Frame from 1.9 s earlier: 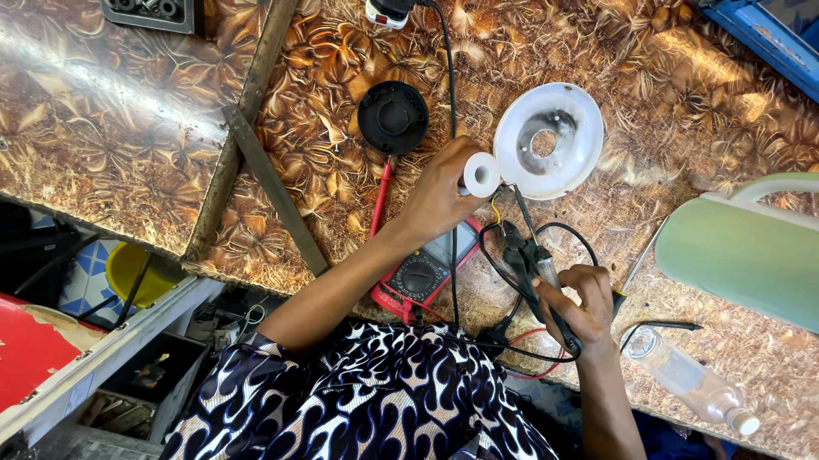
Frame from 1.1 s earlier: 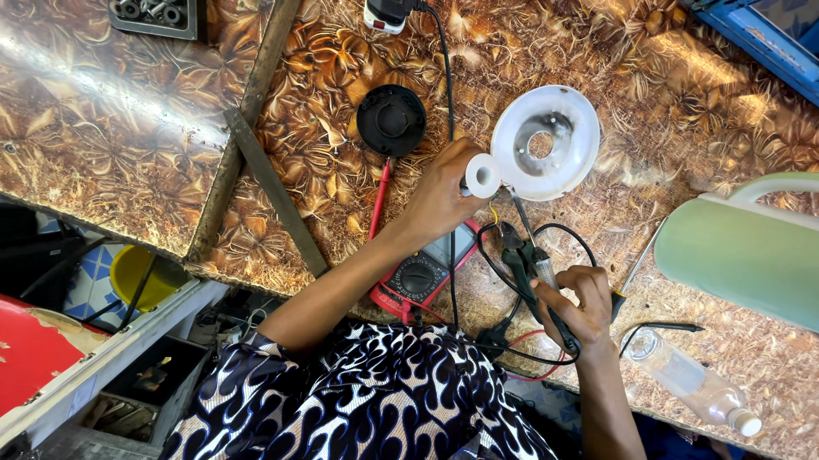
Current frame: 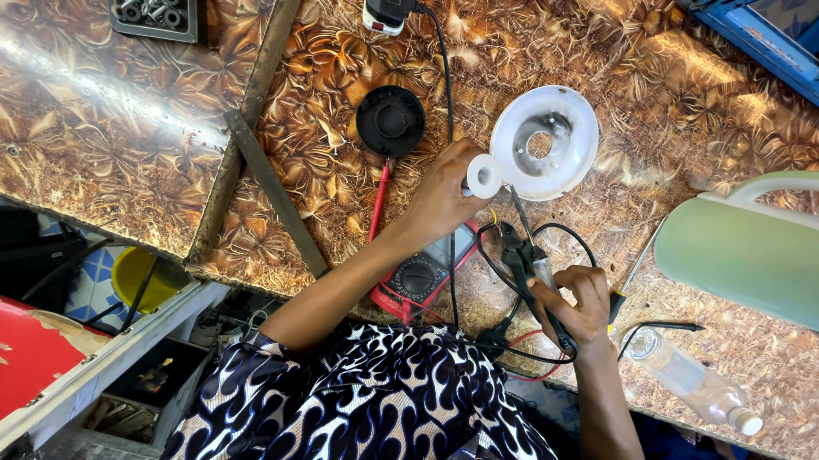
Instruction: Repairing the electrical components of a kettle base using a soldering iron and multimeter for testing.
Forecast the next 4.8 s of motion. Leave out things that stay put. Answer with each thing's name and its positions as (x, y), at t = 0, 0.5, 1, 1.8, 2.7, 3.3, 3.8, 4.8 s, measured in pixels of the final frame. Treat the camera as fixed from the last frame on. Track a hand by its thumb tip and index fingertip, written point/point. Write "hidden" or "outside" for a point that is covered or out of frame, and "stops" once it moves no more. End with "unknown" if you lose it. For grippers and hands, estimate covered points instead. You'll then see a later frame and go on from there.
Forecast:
soldering iron: (540, 267) (547, 268) (562, 262) (562, 263) (560, 262) (590, 266) (597, 284) (587, 292)
white solder spool: (484, 176) (484, 175) (485, 176) (487, 177) (488, 177) (481, 186) (468, 188) (447, 256)
left hand: (495, 190)/(490, 169) (496, 193)/(494, 170) (500, 191)/(497, 171) (502, 190)/(500, 171) (498, 194)/(497, 173) (485, 205)/(505, 176) (494, 209)/(486, 184) (472, 264)/(454, 242)
right hand: (544, 288)/(534, 288) (551, 292)/(547, 287) (585, 273)/(578, 264) (585, 274)/(579, 264) (583, 274)/(576, 263) (611, 295)/(606, 273) (615, 312)/(613, 290) (606, 315)/(603, 296)

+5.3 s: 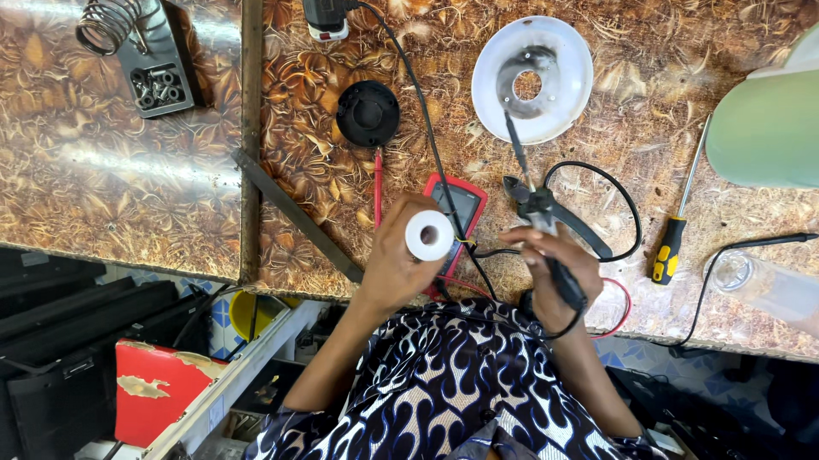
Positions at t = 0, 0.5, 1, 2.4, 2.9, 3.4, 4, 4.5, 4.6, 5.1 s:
soldering iron: (541, 217) (507, 242) (514, 231) (579, 230) (598, 254) (570, 267) (570, 268) (558, 282) (553, 284) (550, 286)
white solder spool: (429, 235) (454, 276) (438, 288) (450, 254) (458, 256) (463, 255) stops
black kettle base connector with cord: hidden (425, 221) (422, 224) (462, 228) hidden hidden hidden hidden hidden hidden
left hand: (450, 240)/(446, 216) (475, 289)/(464, 256) (480, 303)/(459, 275) (473, 252)/(466, 242) (477, 254)/(464, 246) (473, 249)/(466, 243) (474, 246)/(468, 242) (475, 247)/(468, 242) (477, 250)/(466, 243) (472, 245)/(468, 242)
right hand: (527, 251)/(527, 242) (487, 270)/(495, 266) (484, 259)/(499, 255) (539, 264)/(562, 243) (651, 277)/(615, 252) (598, 279)/(578, 266) (595, 282)/(578, 270) (572, 303)/(565, 289) (567, 305)/(557, 293) (558, 311)/(545, 299)

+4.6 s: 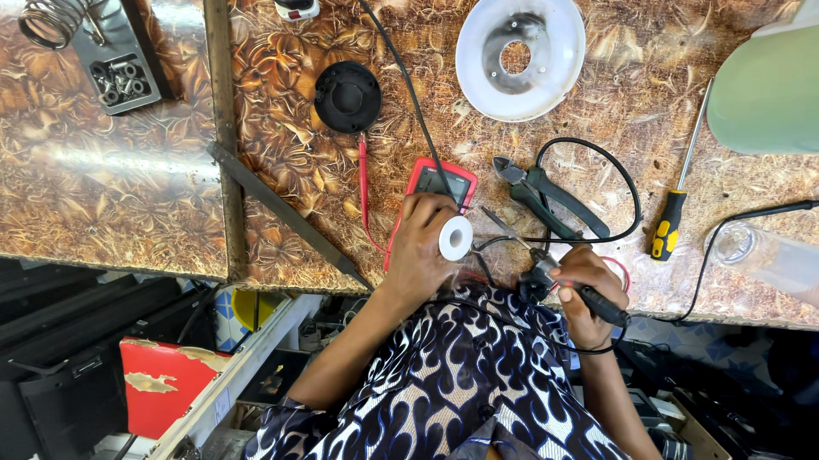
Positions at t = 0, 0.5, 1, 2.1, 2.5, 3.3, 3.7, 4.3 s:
right hand: (562, 288)/(553, 275) (553, 295)/(539, 283) stops

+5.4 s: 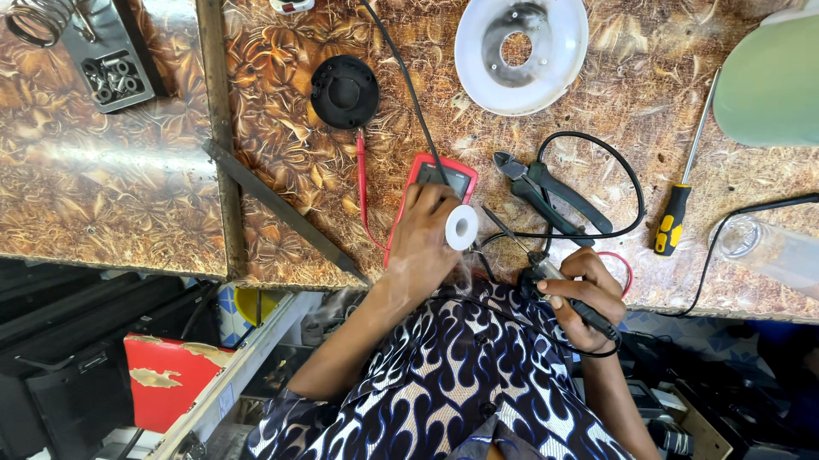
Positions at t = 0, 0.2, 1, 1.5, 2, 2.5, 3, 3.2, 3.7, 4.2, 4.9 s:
soldering iron: (548, 270) (548, 270) (544, 269) (545, 269) (545, 268) (548, 270) (630, 213) (624, 212) (579, 187) (561, 183) (490, 139)
white solder spool: (462, 226) (461, 227) (459, 227) (458, 227) (458, 226) (457, 226) (442, 230) (435, 231) (373, 171) stops
black kettle base connector with cord: hidden hidden hidden hidden hidden hidden hidden hidden (430, 206) (430, 206) (464, 196)
left hand: (468, 224)/(460, 219) (471, 222)/(463, 218) (465, 226)/(457, 220) (467, 226)/(457, 220) (467, 226)/(456, 221) (470, 223)/(456, 221) (471, 234)/(456, 218) (459, 232)/(453, 219) (383, 177)/(371, 146) (455, 272)/(437, 254) (452, 266)/(459, 260)
right hand: (557, 296)/(540, 286) (556, 298)/(539, 288) (554, 297)/(537, 285) (556, 298)/(540, 286) (556, 297)/(539, 284) (558, 299)/(544, 286) (631, 241)/(628, 218) (624, 239)/(620, 216) (556, 218)/(543, 209) (521, 216)/(522, 216) (477, 189)/(469, 181)

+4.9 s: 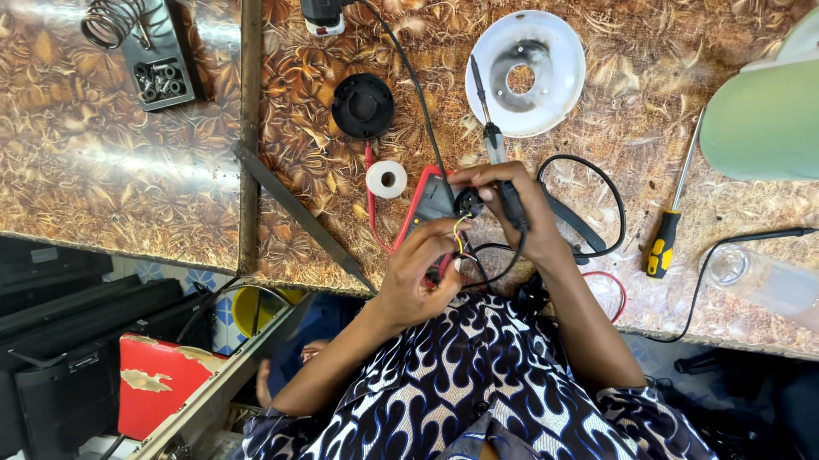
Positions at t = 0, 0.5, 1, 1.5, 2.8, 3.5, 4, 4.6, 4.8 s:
soldering iron: (495, 147) (591, 160) (626, 156) (618, 192) (634, 225) (614, 235) (596, 222) (585, 263) (576, 257)
black kettle base connector with cord: (468, 202) (526, 197) (548, 189) (540, 192) (540, 211) (540, 210) (542, 209) (546, 215) (545, 215)
left hand: (454, 266)/(461, 260) (485, 234)/(489, 230) (498, 209)/(506, 217) (494, 201)/(497, 210) (485, 220)/(490, 237) (482, 230)/(482, 241) (490, 234)/(490, 245) (501, 242)/(491, 252) (502, 247)/(494, 258)
right hand: (481, 192)/(475, 183) (540, 206)/(568, 192) (560, 196)/(591, 196) (541, 202)/(560, 211) (557, 243)/(569, 248) (539, 242)/(548, 260) (533, 242)/(537, 253) (506, 247)/(522, 268) (507, 245)/(512, 267)

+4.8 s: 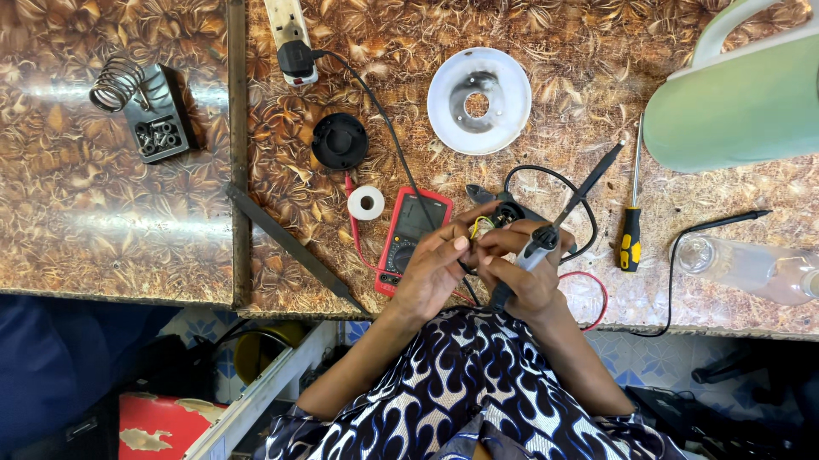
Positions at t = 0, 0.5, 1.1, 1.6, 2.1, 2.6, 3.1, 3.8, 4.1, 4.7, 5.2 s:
soldering iron: (536, 248) (574, 247) (562, 187) (566, 200) (553, 206) (509, 182) (418, 156) (390, 164) (468, 169) (526, 210) (552, 252)
white solder spool: (366, 203) (366, 203) (366, 203) (366, 203) (366, 203) (366, 203) (366, 203) (362, 196) (432, 208) (414, 220) (414, 220)
black kettle base connector with cord: (507, 216) (497, 212) (497, 222) (496, 225) (487, 220) (445, 211) (378, 240) (363, 247) (376, 244) (400, 242) (432, 243)
left hand: (466, 243)/(462, 256) (456, 240)/(451, 256) (444, 240)/(443, 255) (449, 240)/(445, 257) (447, 239)/(439, 259) (413, 238)/(416, 250) (359, 288)/(369, 287) (341, 296)/(355, 298) (351, 290)/(364, 295) (373, 283)/(383, 287) (413, 281)/(415, 290)
right hand: (475, 245)/(481, 263) (503, 247)/(511, 260) (501, 235)/(520, 229) (495, 236)/(520, 235) (485, 232)/(506, 234) (450, 221)/(470, 215) (392, 208)/(390, 190) (375, 215)/(359, 195) (425, 221)/(433, 199) (498, 260)/(510, 224) (576, 252)/(560, 245)

